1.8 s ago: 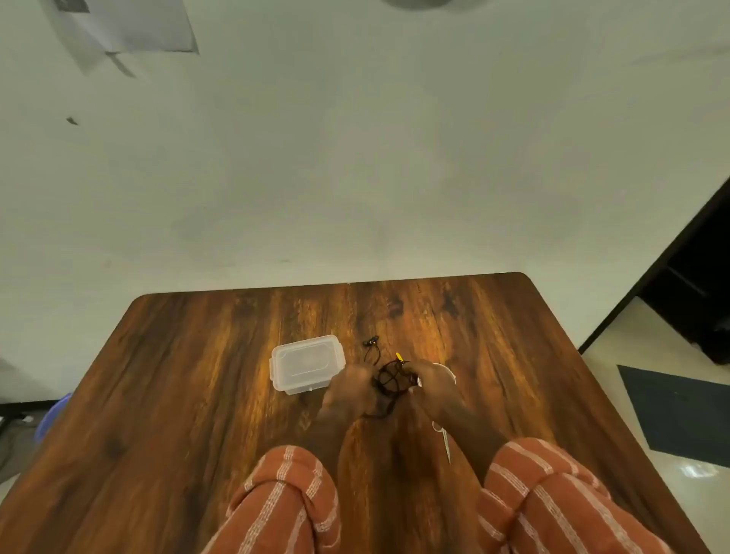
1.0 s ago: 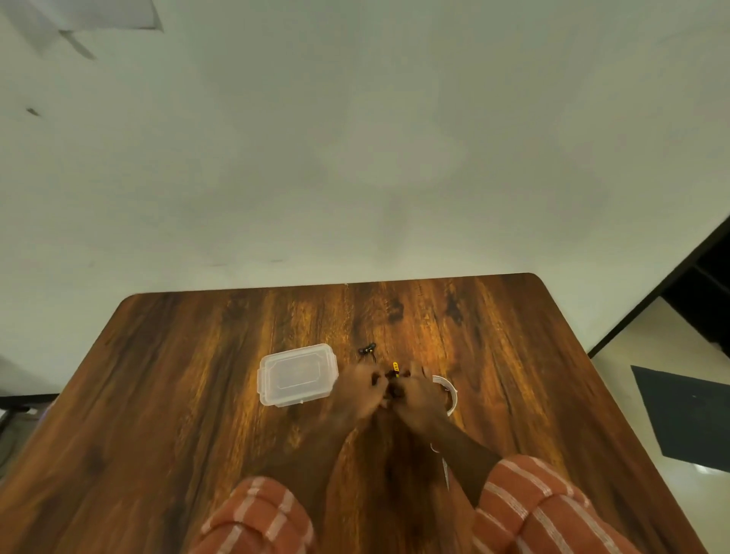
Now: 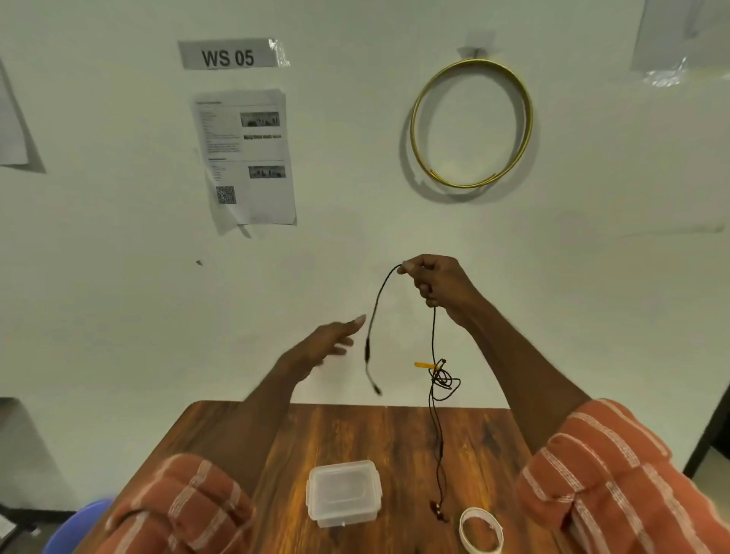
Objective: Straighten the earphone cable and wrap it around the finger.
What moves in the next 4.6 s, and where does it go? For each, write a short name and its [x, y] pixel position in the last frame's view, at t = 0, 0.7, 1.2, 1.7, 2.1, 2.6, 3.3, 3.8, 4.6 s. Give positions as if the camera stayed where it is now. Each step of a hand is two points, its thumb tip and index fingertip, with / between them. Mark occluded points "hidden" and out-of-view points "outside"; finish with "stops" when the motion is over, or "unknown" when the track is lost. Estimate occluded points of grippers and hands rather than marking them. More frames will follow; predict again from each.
black earphone cable with yellow tag: [438, 371] [448, 333] [408, 296] [425, 316] [397, 301] [375, 266] [400, 219] [396, 226] [437, 310]
left hand: [363, 317]/[359, 336] [318, 291]/[315, 302] [391, 296]/[392, 296] [400, 277]/[388, 269] [389, 282]/[394, 288] [384, 236]/[386, 243] [328, 222]/[342, 230] [366, 254]/[367, 256] [321, 309]/[319, 328]
right hand: [406, 265]/[401, 276] [428, 294]/[427, 301] [416, 268]/[412, 257] [435, 262]/[432, 253] [481, 234]/[487, 224] [382, 239]/[377, 259] [457, 229]/[454, 250] [414, 209]/[415, 229] [482, 244]/[495, 250]

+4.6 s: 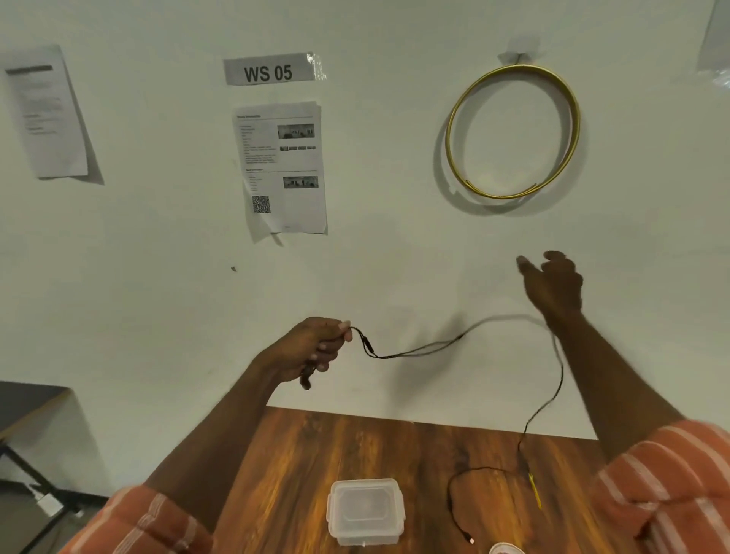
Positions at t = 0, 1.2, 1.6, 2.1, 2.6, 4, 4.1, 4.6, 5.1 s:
black earphone cable with yellow tag: [470, 329] [415, 397] [463, 317] [366, 299] [405, 275] [381, 288] [370, 298] [362, 228] [401, 321]
left hand: [348, 322]/[345, 342] [342, 226]/[358, 232] [388, 266]/[411, 303] [319, 188]/[334, 213] [393, 276]/[430, 309] [375, 244]/[374, 275] [385, 268]/[401, 301] [359, 179]/[385, 179] [414, 288]/[448, 325]
right hand: [521, 259]/[535, 266] [386, 336]/[376, 343] [410, 252]/[407, 271] [386, 344]/[372, 352] [434, 226]/[422, 242] [441, 286]/[430, 303] [463, 242]/[452, 259] [404, 343]/[389, 353] [445, 249]/[437, 261]

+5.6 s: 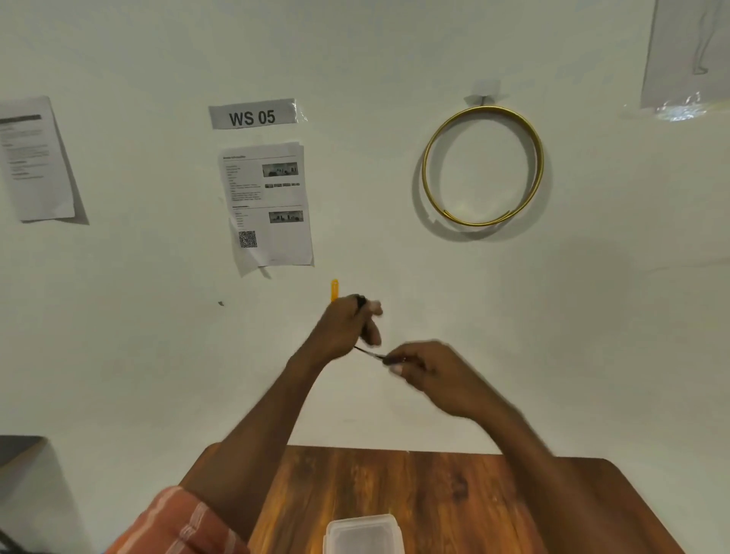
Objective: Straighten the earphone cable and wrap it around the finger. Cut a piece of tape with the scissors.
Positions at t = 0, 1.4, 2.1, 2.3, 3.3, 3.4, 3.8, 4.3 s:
black earphone cable with yellow tag: [360, 314] [385, 381] [385, 405] [388, 432] outside outside outside outside
left hand: [374, 298]/[382, 318] [380, 350]/[383, 366] [382, 363]/[376, 363] [375, 392]/[376, 400] outside outside outside outside
right hand: [393, 362]/[383, 361] [396, 380]/[382, 387] [389, 388]/[372, 399] [395, 417]/[388, 432] outside outside outside outside

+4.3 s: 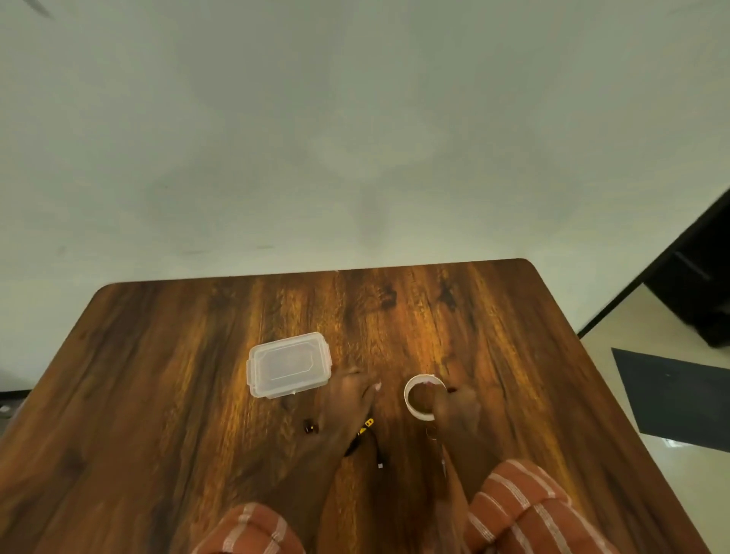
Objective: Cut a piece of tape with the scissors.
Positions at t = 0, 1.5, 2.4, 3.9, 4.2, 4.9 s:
roll of white tape: [425, 396] [288, 273] [331, 367] [328, 353] [318, 338] [321, 315]
small metal scissors: [443, 459] hidden [441, 449] [380, 368] [358, 365] [318, 331]
left hand: [378, 379]/[378, 373] [261, 238]/[264, 241] [311, 321]/[313, 320] [308, 296]/[307, 292] [308, 283]/[305, 281] [292, 266]/[296, 262]
right hand: [432, 381]/[437, 389] [297, 303]/[309, 277] [436, 436]/[428, 412] [392, 347]/[367, 344] [371, 358]/[350, 327] [332, 324]/[342, 302]

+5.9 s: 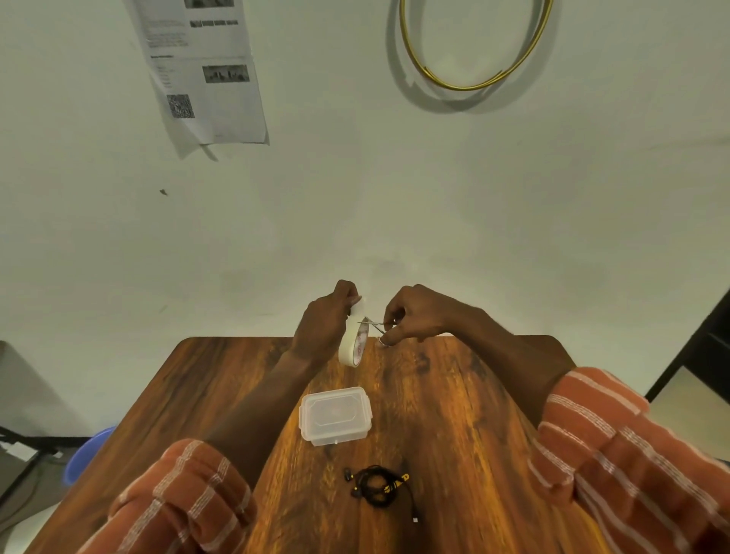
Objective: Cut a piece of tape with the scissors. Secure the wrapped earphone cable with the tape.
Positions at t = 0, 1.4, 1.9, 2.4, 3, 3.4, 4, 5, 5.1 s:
roll of white tape: [354, 342] [386, 401] [399, 411] [404, 406] [444, 459] stops
small metal scissors: [380, 327] [457, 469] [467, 486] stops
small piece of white tape: hidden [391, 364] [405, 375] [385, 354] [385, 382] [392, 382] [420, 445] [413, 480] [416, 482]
left hand: [356, 303]/[352, 298] [382, 360]/[385, 359] [397, 369]/[400, 373] [379, 357]/[380, 356] [377, 373]/[381, 381] [385, 370]/[395, 379] [376, 454]/[378, 457] [368, 469]/[366, 463] [368, 466]/[366, 462]
right hand: [379, 339]/[386, 331] [445, 482]/[452, 464] [414, 409]/[414, 393] [414, 396]/[414, 393] [457, 446]/[464, 453] [388, 391]/[387, 385] [416, 454]/[413, 454] [409, 487]/[408, 486] [412, 489]/[410, 488]

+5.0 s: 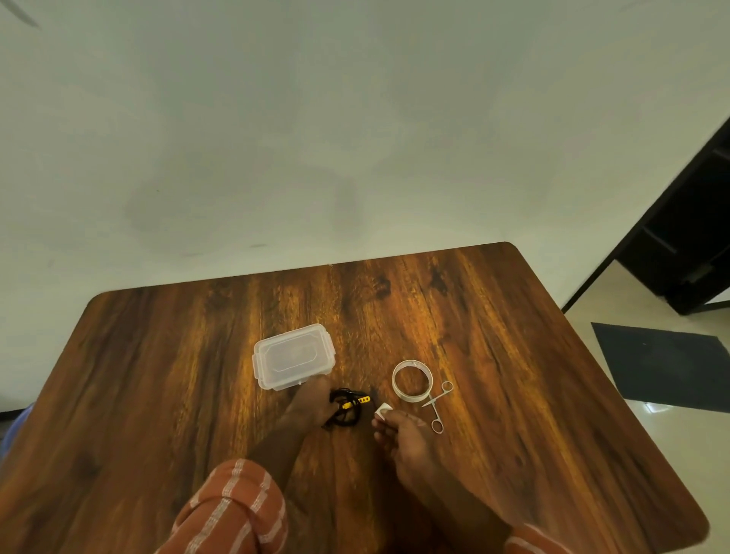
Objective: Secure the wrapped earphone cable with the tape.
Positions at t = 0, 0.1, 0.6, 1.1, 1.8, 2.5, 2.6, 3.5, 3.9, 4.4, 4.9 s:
black earphone cable with yellow tag: [344, 407] [346, 406] [350, 409] [349, 410] [352, 375] [346, 382] [344, 383] [345, 366] [351, 362] [350, 357] [351, 351]
small piece of white tape: [383, 410] [387, 411] [391, 417] [392, 414] [379, 365] [354, 366] [352, 366] [348, 348] [347, 346] [354, 342] [346, 310]
left hand: [336, 404]/[334, 397] [337, 401]/[334, 396] [340, 400]/[337, 395] [345, 399]/[340, 394] [348, 357]/[355, 350] [332, 356]/[339, 346] [330, 357]/[338, 347] [333, 346]/[334, 331] [337, 343]/[337, 324] [343, 347]/[354, 331] [338, 320]/[355, 311]
right hand: [380, 418]/[379, 416] [384, 419]/[382, 418] [388, 426]/[384, 426] [390, 422]/[386, 422] [379, 374]/[382, 374] [359, 372]/[360, 369] [356, 373]/[356, 368] [352, 357]/[353, 366] [349, 353]/[351, 363] [356, 345]/[360, 343] [354, 322]/[348, 306]

